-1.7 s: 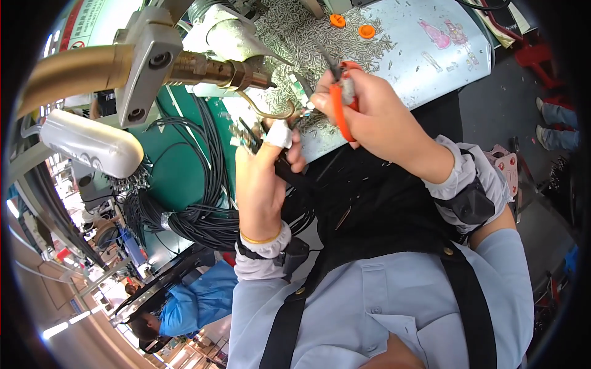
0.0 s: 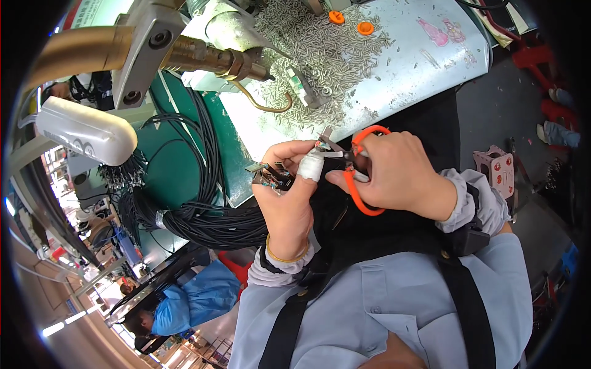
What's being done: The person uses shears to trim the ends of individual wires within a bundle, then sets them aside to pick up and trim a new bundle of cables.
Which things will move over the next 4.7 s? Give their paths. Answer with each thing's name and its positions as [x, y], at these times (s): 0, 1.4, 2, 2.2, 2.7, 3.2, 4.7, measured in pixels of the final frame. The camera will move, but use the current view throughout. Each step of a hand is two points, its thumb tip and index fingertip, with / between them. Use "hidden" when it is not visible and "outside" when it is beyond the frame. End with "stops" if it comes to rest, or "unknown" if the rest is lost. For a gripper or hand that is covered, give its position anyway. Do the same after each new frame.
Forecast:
orange-handled shears: [353, 161] [319, 73] [341, 167] [363, 127] [366, 145] [352, 180] [345, 166]
bundle of black cables with connectors: [279, 179] [253, 117] [309, 180] [282, 173] [279, 179] [283, 183] [275, 181]
left hand: [317, 160]/[308, 143] [278, 107]/[278, 101] [333, 169]/[339, 150] [320, 169]/[324, 153] [311, 164]/[294, 146] [317, 165]/[305, 147] [311, 164]/[300, 149]
right hand: [342, 175]/[366, 161] [310, 86]/[324, 87] [343, 148]/[334, 138] [348, 143]/[333, 123] [334, 156]/[325, 144] [335, 157]/[333, 146] [332, 178]/[354, 168]

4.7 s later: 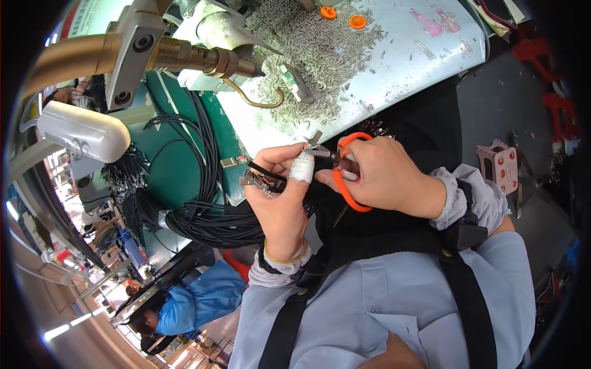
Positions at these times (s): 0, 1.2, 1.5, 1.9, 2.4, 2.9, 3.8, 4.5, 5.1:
orange-handled shears: [342, 162] [306, 65] [319, 73] [386, 79] [353, 104] [379, 105] [359, 176] [366, 161] [369, 144]
bundle of black cables with connectors: [271, 179] [252, 113] [249, 121] [256, 177] [296, 164] [286, 156] [281, 171] [291, 183] [272, 174]
left hand: [306, 161]/[295, 146] [268, 100]/[266, 100] [276, 107]/[280, 100] [279, 148]/[285, 129] [332, 154]/[335, 140] [317, 154]/[314, 137] [322, 158]/[309, 147] [316, 156]/[305, 141] [313, 154]/[302, 139]
right hand: [329, 175]/[352, 164] [302, 79]/[302, 79] [302, 85]/[311, 87] [365, 79]/[372, 75] [321, 129]/[330, 127] [340, 122]/[330, 129] [341, 146]/[330, 137] [338, 138]/[338, 130] [340, 159]/[353, 144]

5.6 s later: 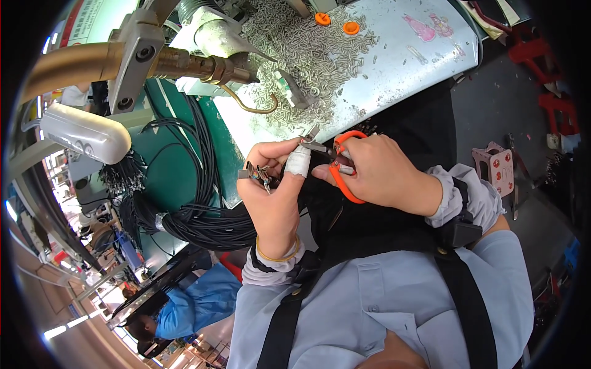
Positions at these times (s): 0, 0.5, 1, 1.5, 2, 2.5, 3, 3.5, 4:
orange-handled shears: [338, 160] [345, 92] [302, 67] [304, 69] [389, 102] [347, 122] [358, 139] [349, 170] [361, 136]
bundle of black cables with connectors: [263, 176] [253, 120] [246, 115] [242, 115] [233, 172] [274, 176] [268, 186] [299, 201] [269, 188]
left hand: [303, 158]/[291, 142] [271, 106]/[272, 98] [263, 102]/[263, 99] [266, 106]/[265, 97] [249, 144]/[249, 125] [297, 162]/[308, 147] [306, 174]/[304, 161] [312, 181]/[306, 159] [312, 168]/[299, 147]
right hand: [322, 178]/[351, 162] [313, 109]/[330, 119] [293, 84]/[296, 85] [293, 85]/[297, 87] [338, 98]/[340, 92] [320, 148]/[321, 148] [333, 149]/[329, 135] [334, 155]/[326, 145] [327, 147]/[322, 147]

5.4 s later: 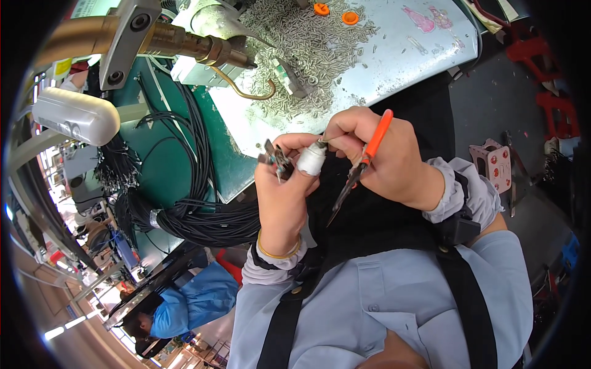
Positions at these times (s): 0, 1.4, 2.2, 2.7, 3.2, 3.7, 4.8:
orange-handled shears: [364, 161] [341, 152] [298, 58] [300, 58] [345, 81] [345, 133] [353, 179]
bundle of black cables with connectors: [280, 164] [257, 157] [240, 101] [241, 104] [249, 149] [293, 162] [274, 175]
left hand: [318, 155]/[307, 139] [298, 143]/[291, 131] [260, 87]/[262, 84] [260, 90]/[257, 88] [281, 132]/[286, 112] [316, 157]/[321, 142] [305, 165]/[295, 144]
right hand: [336, 135]/[337, 133] [325, 170]/[356, 168] [290, 71]/[298, 76] [289, 72]/[295, 75] [321, 97]/[325, 98] [315, 139]/[316, 139] [332, 150]/[324, 137]

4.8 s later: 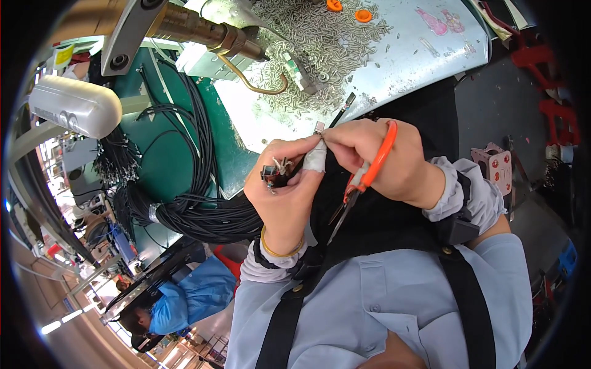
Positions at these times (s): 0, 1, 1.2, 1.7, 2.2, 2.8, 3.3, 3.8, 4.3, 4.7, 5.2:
orange-handled shears: [362, 179] [346, 153] [339, 151] [327, 84] [317, 57] [327, 67] [354, 122] [377, 128] [380, 123] [378, 145] [362, 149]
bundle of black cables with connectors: [281, 172] [266, 169] [265, 164] [253, 95] [252, 98] [250, 110] [301, 162] [287, 168] [290, 170] [298, 164] [275, 166]
left hand: [313, 163]/[304, 141] [309, 152]/[298, 137] [302, 147]/[294, 133] [276, 83]/[275, 81] [269, 83]/[269, 81] [276, 99]/[278, 91] [324, 160]/[329, 140] [324, 167]/[323, 153] [322, 162]/[311, 145] [322, 151]/[318, 135] [316, 151]/[306, 134]
right hand: [341, 149]/[335, 135] [333, 171]/[355, 156] [331, 168]/[354, 158] [316, 95]/[333, 98] [300, 70]/[324, 77] [306, 79]/[320, 85] [339, 135]/[350, 132] [344, 136]/[339, 129] [343, 145]/[337, 129] [341, 138]/[343, 132] [344, 161]/[364, 148]

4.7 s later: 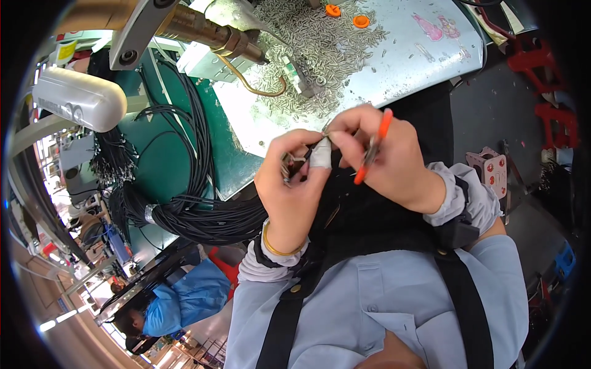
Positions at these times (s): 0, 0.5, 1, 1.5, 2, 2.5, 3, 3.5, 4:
orange-handled shears: [373, 148] [357, 151] [357, 140] [307, 58] [306, 59] [394, 66] [361, 153] [367, 128] [358, 138]
bundle of black cables with connectors: [294, 166] [272, 167] [254, 124] [247, 98] [243, 100] [251, 138] [296, 164] [278, 171] [281, 172]
left hand: [318, 153]/[314, 138] [312, 153]/[302, 136] [285, 117]/[282, 106] [267, 84]/[268, 80] [272, 89]/[267, 87] [281, 128]/[284, 113] [307, 153]/[313, 132] [312, 158]/[307, 142] [312, 156]/[300, 139]
right hand: [337, 140]/[339, 134] [339, 163]/[359, 151] [334, 153]/[353, 153] [294, 70]/[306, 77] [298, 70]/[303, 74] [364, 73]/[372, 74] [346, 125]/[334, 107] [338, 144]/[334, 135] [330, 139]/[331, 128]

